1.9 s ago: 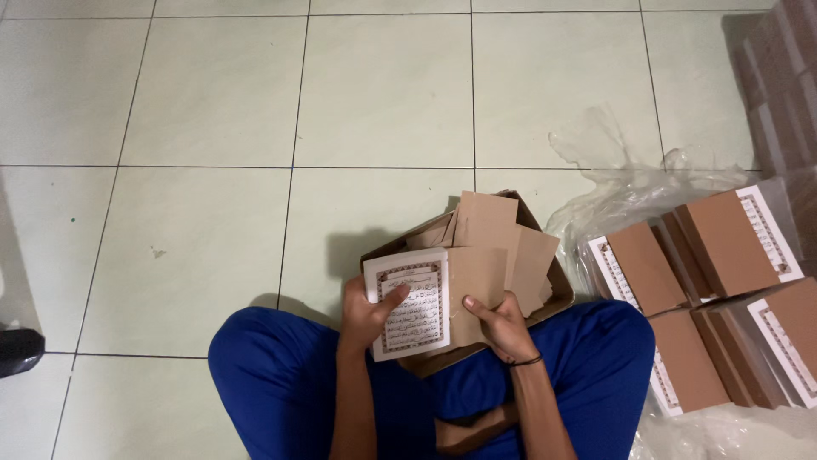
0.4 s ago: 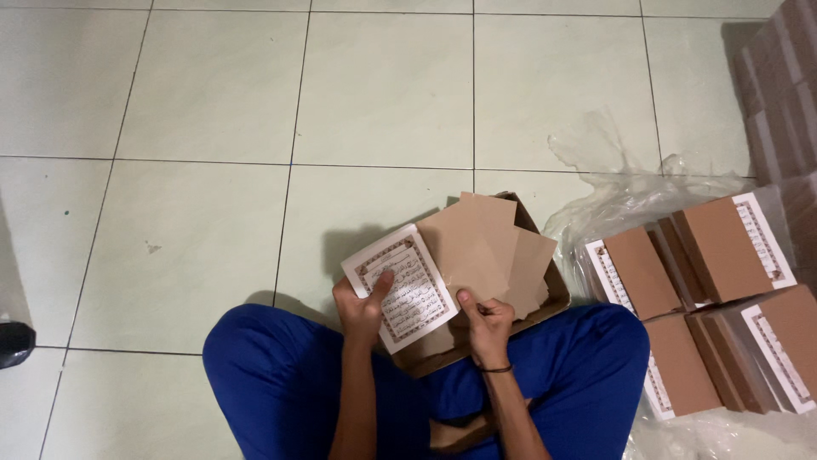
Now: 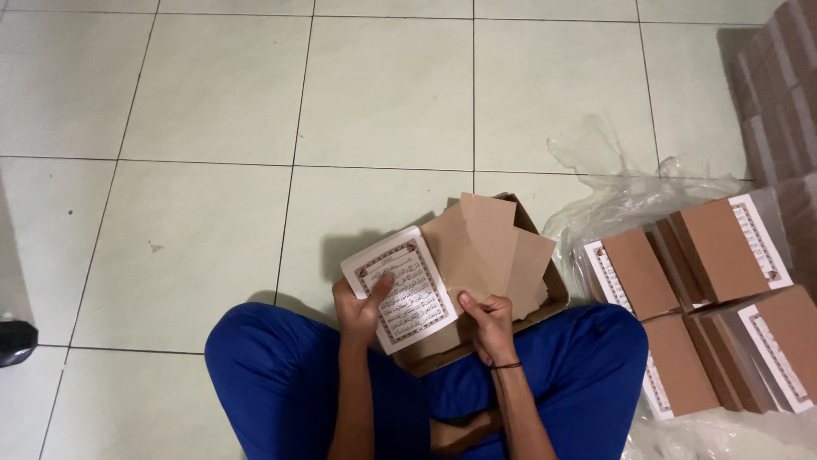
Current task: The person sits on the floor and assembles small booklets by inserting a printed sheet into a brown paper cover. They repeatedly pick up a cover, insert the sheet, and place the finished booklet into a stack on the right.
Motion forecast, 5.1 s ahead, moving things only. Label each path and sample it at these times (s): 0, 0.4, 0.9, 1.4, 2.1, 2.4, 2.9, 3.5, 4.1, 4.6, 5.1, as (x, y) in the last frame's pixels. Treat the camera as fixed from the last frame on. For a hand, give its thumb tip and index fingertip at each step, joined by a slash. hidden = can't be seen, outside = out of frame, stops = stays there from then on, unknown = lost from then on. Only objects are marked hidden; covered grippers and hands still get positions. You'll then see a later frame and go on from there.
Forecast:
white printed booklet: (400, 289) (418, 303) (422, 311) (406, 283) (418, 293) (410, 289) (411, 290) (415, 293) (420, 293) (419, 295) (430, 297)
brown paper cover: (465, 256) (487, 300) (486, 308) (461, 240) (480, 259) (471, 250) (474, 250) (483, 259) stops
left hand: (394, 285)/(387, 274) (419, 299)/(415, 283) (420, 310)/(419, 293) (399, 281)/(387, 278) (416, 294)/(402, 277) (406, 289)/(389, 280) (404, 286)/(394, 274) (407, 295)/(394, 277) (410, 298)/(395, 278) (411, 299)/(402, 281) (422, 301)/(416, 288)
right hand: (461, 300)/(466, 312) (476, 308)/(482, 282) (482, 289)/(484, 287) (471, 303)/(481, 310) (478, 284)/(489, 278) (469, 300)/(475, 315) (473, 299)/(474, 306) (472, 289)/(481, 286) (477, 288)/(480, 285) (492, 281)/(504, 277) (500, 281)/(508, 280)

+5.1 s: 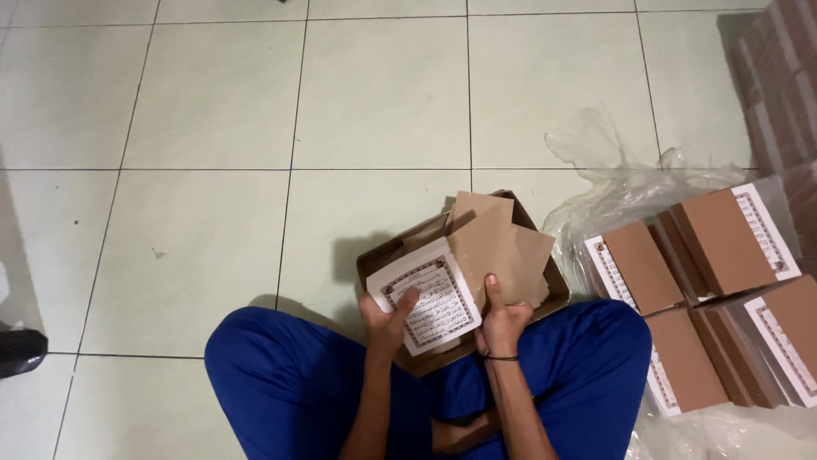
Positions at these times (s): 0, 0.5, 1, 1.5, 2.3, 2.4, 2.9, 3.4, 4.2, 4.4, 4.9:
white printed booklet: (425, 296) (417, 307) (427, 327) (426, 316) (426, 331) (425, 334) (393, 292) (406, 303) (451, 312) (459, 275) (409, 282)
brown paper cover: (483, 256) (480, 280) (481, 307) (494, 302) (493, 322) (490, 324) (433, 253) (464, 251) (485, 264) (482, 269) (451, 255)
left hand: (416, 301)/(410, 288) (410, 317)/(406, 300) (416, 330)/(416, 310) (422, 316)/(421, 300) (418, 330)/(415, 313) (420, 327)/(417, 311) (385, 294)/(354, 296) (394, 309)/(358, 297) (450, 331)/(471, 320) (429, 302)/(391, 250) (408, 289)/(401, 281)
right hand: (496, 279)/(504, 277) (509, 280)/(547, 253) (479, 345)/(455, 257) (482, 297)/(496, 273) (481, 298)/(485, 278) (476, 300)/(480, 281) (459, 302)/(450, 308) (477, 303)/(473, 305) (491, 304)/(486, 285) (492, 309)/(493, 283) (459, 299)/(484, 294)

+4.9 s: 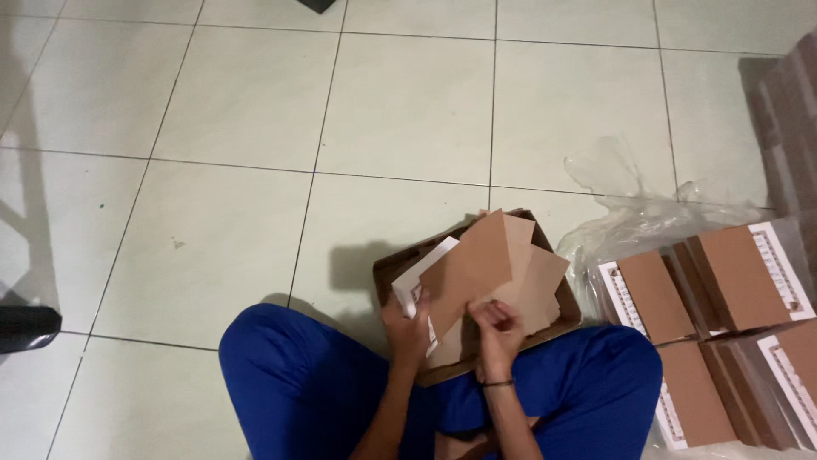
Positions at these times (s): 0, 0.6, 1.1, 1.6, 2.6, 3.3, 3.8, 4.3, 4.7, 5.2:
white printed booklet: (428, 291) (446, 292) (443, 307) (447, 314) (441, 315) (429, 309) (416, 301) (401, 298) (396, 296) (374, 287)
brown paper cover: (470, 268) (494, 285) (490, 310) (497, 323) (500, 320) (495, 306) (479, 293) (497, 285) (494, 281) (509, 270)
left hand: (426, 298)/(419, 290) (448, 314)/(440, 316) (447, 299)/(432, 294) (458, 315)/(436, 302) (448, 308)/(434, 298) (432, 300)/(415, 289) (424, 293)/(407, 289) (401, 287)/(386, 281) (398, 288)/(379, 278) (358, 284)/(344, 280)
right hand: (473, 312)/(498, 309) (451, 330)/(489, 288) (497, 290)/(494, 312) (482, 297)/(489, 301) (506, 289)/(506, 298) (499, 291)/(495, 303) (467, 313)/(468, 325) (493, 292)/(488, 301) (467, 315)/(475, 316) (494, 308)/(516, 293)

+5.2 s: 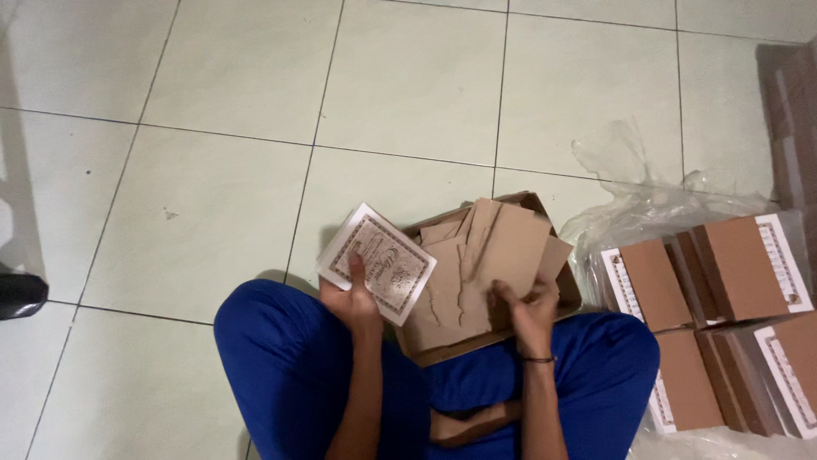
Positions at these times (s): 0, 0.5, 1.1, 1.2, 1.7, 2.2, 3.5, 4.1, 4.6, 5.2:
white printed booklet: (377, 263) (429, 267) (544, 315) (580, 349) outside outside outside outside hidden hidden
brown paper cover: (511, 252) (533, 238) stops
white printed booklet: (645, 285) (645, 285) (645, 285) (645, 285) (645, 285) (645, 285) (636, 267) (637, 237) (478, 253) (431, 256)
brown paper cover: (655, 282) (655, 282) (655, 282) (655, 282) (655, 282) (655, 282) (644, 257) (650, 239) (499, 250) (450, 247)
left hand: (359, 261)/(344, 256) (411, 273)/(394, 269) (505, 322)/(488, 313) (540, 355)/(525, 340) (757, 437)/(742, 432) (723, 355)/(724, 354) (656, 269)/(642, 244) (647, 224)/(619, 201) (464, 241)/(453, 249) (419, 246)/(418, 259)
right hand: (495, 289)/(518, 275) (455, 307)/(452, 297) (571, 347)/(567, 309) (571, 383)/(592, 359) outside outside (650, 270)/(674, 253) (686, 217)/(710, 207) (507, 228)/(542, 214) (431, 284)/(466, 222)

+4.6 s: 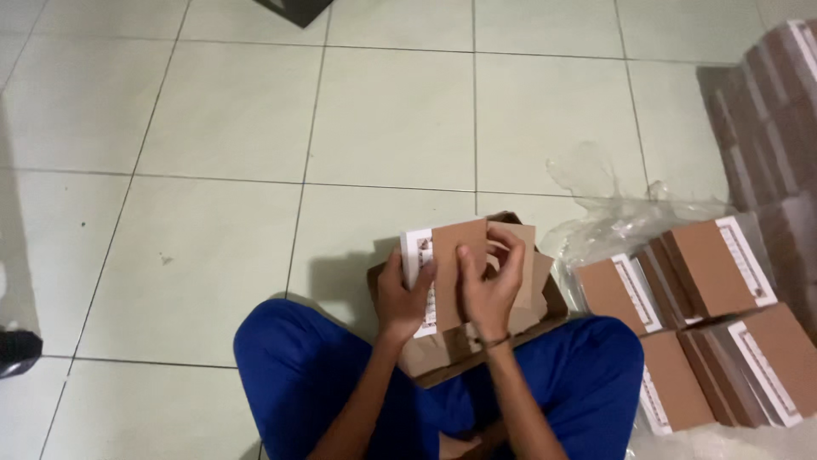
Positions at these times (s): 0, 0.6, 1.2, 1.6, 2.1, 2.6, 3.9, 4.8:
white printed booklet: (442, 276) (397, 282) (411, 292) (410, 295) (404, 293) (408, 293) (396, 292) (388, 291)
brown paper cover: (461, 271) (412, 272) (457, 299) (461, 300) (459, 298) (461, 293) (454, 284) (450, 280)
left hand: (428, 265)/(419, 274) (387, 273)/(386, 285) (411, 281)/(394, 280) (415, 285)/(399, 277) (409, 280)/(395, 275) (409, 282)/(399, 278) (394, 281)/(382, 271) (385, 277)/(375, 272)
right hand: (466, 251)/(496, 236) (400, 309)/(428, 247) (465, 269)/(460, 283) (469, 276)/(462, 282) (461, 289)/(461, 292) (456, 276)/(454, 282) (440, 295)/(441, 303) (450, 294)/(444, 296)

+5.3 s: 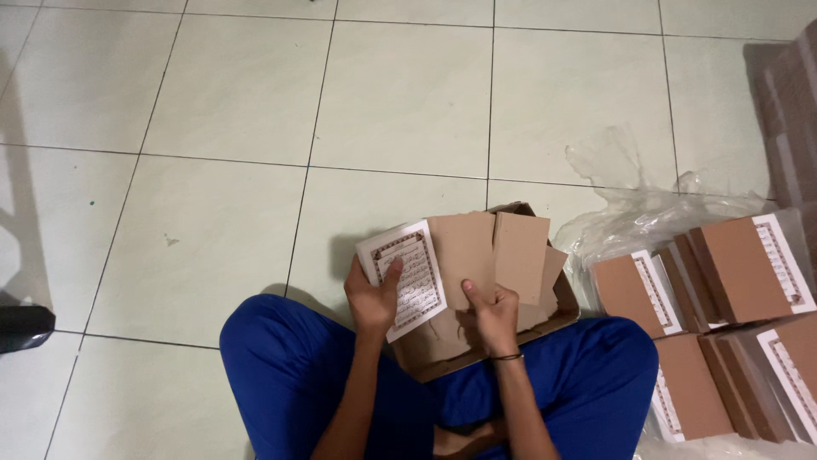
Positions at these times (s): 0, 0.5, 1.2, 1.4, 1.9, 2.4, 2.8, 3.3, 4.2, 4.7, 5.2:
white printed booklet: (402, 279) (404, 280) (404, 279) (402, 275) (398, 272) (408, 277) (466, 291) (437, 297) (437, 303) (432, 304) (420, 298)
brown paper cover: (462, 258) (467, 261) (495, 258) (493, 256) (507, 260) (510, 252) stops
brown paper cover sheet: hidden hidden hidden hidden hidden hidden (481, 290) (451, 296) (487, 317) (487, 313) (478, 305)
left hand: (399, 267)/(386, 259) (399, 268)/(386, 258) (397, 267)/(384, 255) (394, 264)/(380, 253) (399, 267)/(373, 263) (404, 291)/(383, 282) (455, 324)/(450, 293) (432, 289)/(430, 290) (426, 277)/(426, 273) (438, 290)/(425, 289) (424, 281)/(409, 288)
right hand: (460, 292)/(463, 305) (477, 283)/(475, 285) (483, 287)/(481, 289) (479, 288)/(476, 296) (487, 288)/(477, 292) (491, 293)/(418, 339) (501, 315)/(487, 294) (456, 313)/(476, 277) (494, 282)/(491, 309) (503, 284)/(493, 295) (491, 294)/(496, 312)

